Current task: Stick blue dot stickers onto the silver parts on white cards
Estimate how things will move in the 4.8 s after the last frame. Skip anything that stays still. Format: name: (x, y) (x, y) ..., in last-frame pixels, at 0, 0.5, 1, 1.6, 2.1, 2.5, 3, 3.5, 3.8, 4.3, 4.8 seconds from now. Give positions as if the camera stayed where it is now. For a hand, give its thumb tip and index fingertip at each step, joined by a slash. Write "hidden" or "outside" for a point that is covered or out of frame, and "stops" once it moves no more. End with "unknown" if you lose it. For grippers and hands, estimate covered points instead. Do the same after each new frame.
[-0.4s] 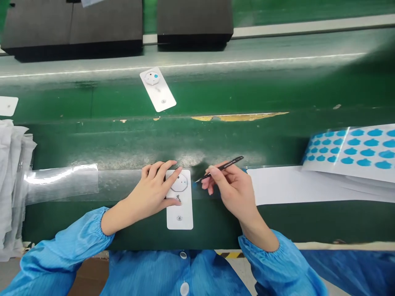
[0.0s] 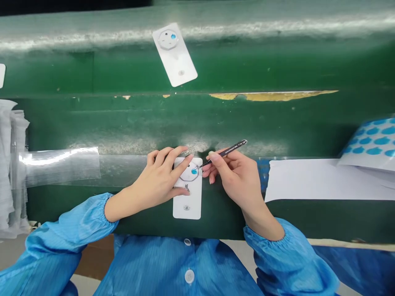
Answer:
black tweezers: (223, 153) (224, 153) (224, 153) (223, 153) (224, 153) (225, 155) (237, 160) (201, 156) (203, 159) (204, 161) (192, 172)
white card with silver disc: (188, 188) (188, 187) (188, 187) (188, 187) (188, 187) (187, 187) (185, 192) (181, 185) (184, 186) (179, 186) (165, 181)
blue dot sticker: (194, 172) (194, 172) (195, 172) (194, 172) (194, 171) (194, 172) (190, 178) (179, 168) (182, 170) (178, 161) (171, 168)
left hand: (187, 192)/(192, 158) (186, 191)/(196, 158) (185, 191)/(197, 157) (186, 190)/(197, 158) (186, 191)/(195, 158) (185, 190)/(197, 157) (185, 190)/(186, 164) (187, 180)/(176, 151) (190, 183)/(178, 154) (186, 175)/(175, 141) (177, 161)/(174, 155)
right hand: (209, 153)/(208, 159) (209, 153)/(208, 159) (210, 153)/(209, 158) (209, 153)/(208, 158) (207, 153)/(208, 159) (208, 157)/(208, 161) (223, 161)/(213, 159) (183, 167)/(187, 170) (185, 168)/(191, 173) (186, 171)/(185, 169) (176, 178)/(176, 177)

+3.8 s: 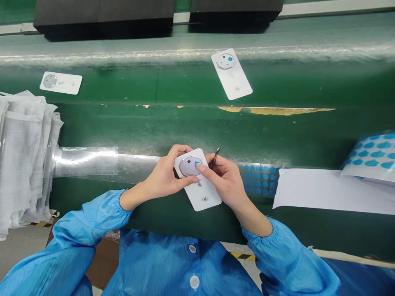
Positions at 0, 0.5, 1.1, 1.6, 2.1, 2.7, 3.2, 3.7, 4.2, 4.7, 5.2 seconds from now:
black tweezers: (214, 159) (215, 161) (203, 170) (202, 177) (195, 177) (216, 161) (218, 169) (341, 186) (301, 170) (274, 169) (275, 171)
white card with silver disc: (198, 179) (194, 176) (182, 172) (180, 174) (168, 161) (182, 90) (230, 65) stops
white card with silver disc: (61, 83) (61, 83) (61, 83) (61, 83) (61, 83) (61, 83) (74, 78) (84, 73) (206, 183) (200, 190) (201, 190)
blue dot sticker: (197, 164) (195, 155) (189, 160) hidden hidden (178, 50) (231, 50) stops
left hand: (201, 180)/(191, 154) (199, 171)/(189, 142) (191, 159)/(187, 154) (193, 164)/(185, 158) (172, 142)/(162, 139) (189, 58)/(173, 65) unknown
right hand: (198, 166)/(202, 172) (199, 168)/(197, 168) (189, 175)/(188, 175) (189, 175)/(191, 180) (185, 178)/(180, 171) (209, 158)/(201, 153) (212, 164)/(200, 160) (334, 173)/(316, 160) (285, 170)/(265, 169) (262, 170)/(249, 175) (260, 170)/(249, 175)

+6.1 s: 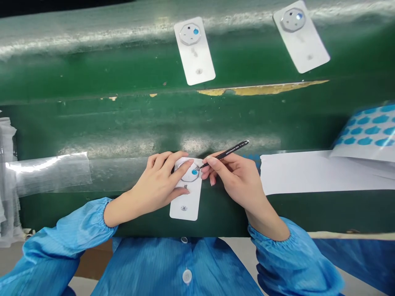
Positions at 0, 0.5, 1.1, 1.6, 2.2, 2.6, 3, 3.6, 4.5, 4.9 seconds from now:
black tweezers: (224, 155) (225, 155) (224, 156) (262, 177) (224, 156) (220, 152) stops
blue dot sticker: (194, 172) (195, 172) (195, 172) (217, 172) (191, 170) stops
left hand: (186, 189)/(191, 163) (186, 188)/(191, 163) (186, 189)/(192, 163) (183, 187)/(184, 160) (184, 183)/(189, 159) (183, 181)/(191, 162) (184, 181)/(191, 162) stops
right hand: (206, 157)/(204, 165) (206, 158)/(203, 165) (206, 158)/(203, 165) (232, 174)/(222, 172) (206, 158)/(202, 163) (203, 155)/(200, 161) stops

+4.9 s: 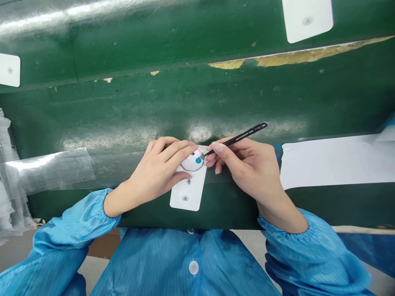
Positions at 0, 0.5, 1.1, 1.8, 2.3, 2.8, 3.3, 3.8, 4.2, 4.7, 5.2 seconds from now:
black tweezers: (235, 139) (236, 139) (250, 143) (210, 137) (201, 149) (191, 169) (191, 164) (189, 159) (184, 165) outside outside
white card with silver disc: (188, 178) (190, 177) (190, 177) (189, 167) (171, 164) (165, 166) (165, 170) (163, 166) (144, 154) outside outside
white card with silver disc: (9, 70) (9, 70) (9, 70) (9, 70) (9, 70) (9, 70) (9, 70) (9, 70) (9, 70) (38, 64) (24, 36)
blue dot sticker: (198, 160) (200, 160) (198, 163) (183, 149) (175, 146) (168, 155) hidden hidden hidden hidden hidden
left hand: (192, 175)/(197, 149) (189, 173)/(197, 161) (191, 175)/(183, 151) (189, 169)/(172, 144) (181, 156)/(166, 131) (173, 149)/(164, 145) (170, 151)/(157, 150) (172, 151)/(158, 139) (140, 127)/(133, 116) (38, 45)/outside outside
right hand: (211, 144)/(208, 151) (211, 145)/(207, 151) (230, 146)/(217, 137) (184, 150)/(191, 155) (181, 163)/(176, 152) (177, 166)/(165, 144) (175, 166)/(167, 139) (174, 164)/(168, 143) (166, 170)/(181, 177) outside outside/(321, 94)

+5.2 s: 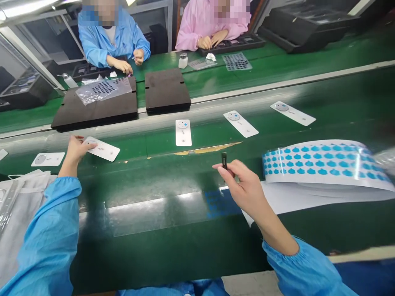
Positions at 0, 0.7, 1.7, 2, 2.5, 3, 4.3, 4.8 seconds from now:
black tweezers: (225, 162) (221, 199) (198, 192) (197, 192) (198, 192) (199, 192) (179, 186) (181, 189)
white card with silver disc: (101, 149) (178, 221) (172, 212) (172, 212) (174, 211) (178, 213) (161, 205) (165, 206)
blue dot sticker: hidden hidden (177, 202) (177, 202) (177, 202) (180, 201) (162, 193) (162, 194)
left hand: (104, 139)/(88, 135) (181, 215)/(188, 198) (180, 219)/(178, 201) (180, 220)/(178, 200) (180, 220)/(179, 200) (178, 218)/(185, 212) (172, 206)/(165, 189) (174, 209)/(167, 192)
right hand: (219, 167)/(213, 168) (214, 201)/(213, 207) (189, 195)/(190, 200) (188, 194)/(190, 200) (188, 194)/(190, 200) (189, 194)/(190, 201) (168, 195)/(170, 196) (168, 199)/(176, 201)

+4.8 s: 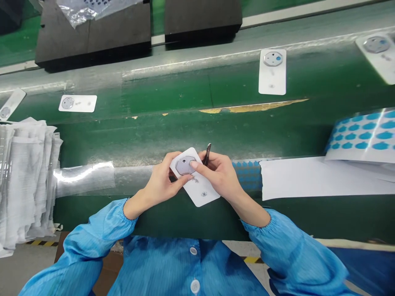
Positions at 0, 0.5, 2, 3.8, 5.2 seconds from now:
black tweezers: (207, 155) (206, 155) (197, 169) (278, 137) (261, 152)
white card with silver disc: (195, 177) (194, 178) (177, 175) (170, 78) (170, 78)
white card with silver disc: (78, 103) (78, 103) (78, 103) (101, 94) (198, 191)
blue dot sticker: (189, 159) (191, 161) (179, 158) (173, 60) (173, 60)
left hand: (193, 177)/(185, 157) (193, 175)/(184, 155) (181, 162)/(178, 153) (111, 100)/(84, 85) (193, 187)/(196, 164)
right hand: (188, 165)/(196, 169) (189, 166)/(192, 166) (183, 174)/(185, 176) (264, 138)/(246, 138) (246, 151)/(239, 158)

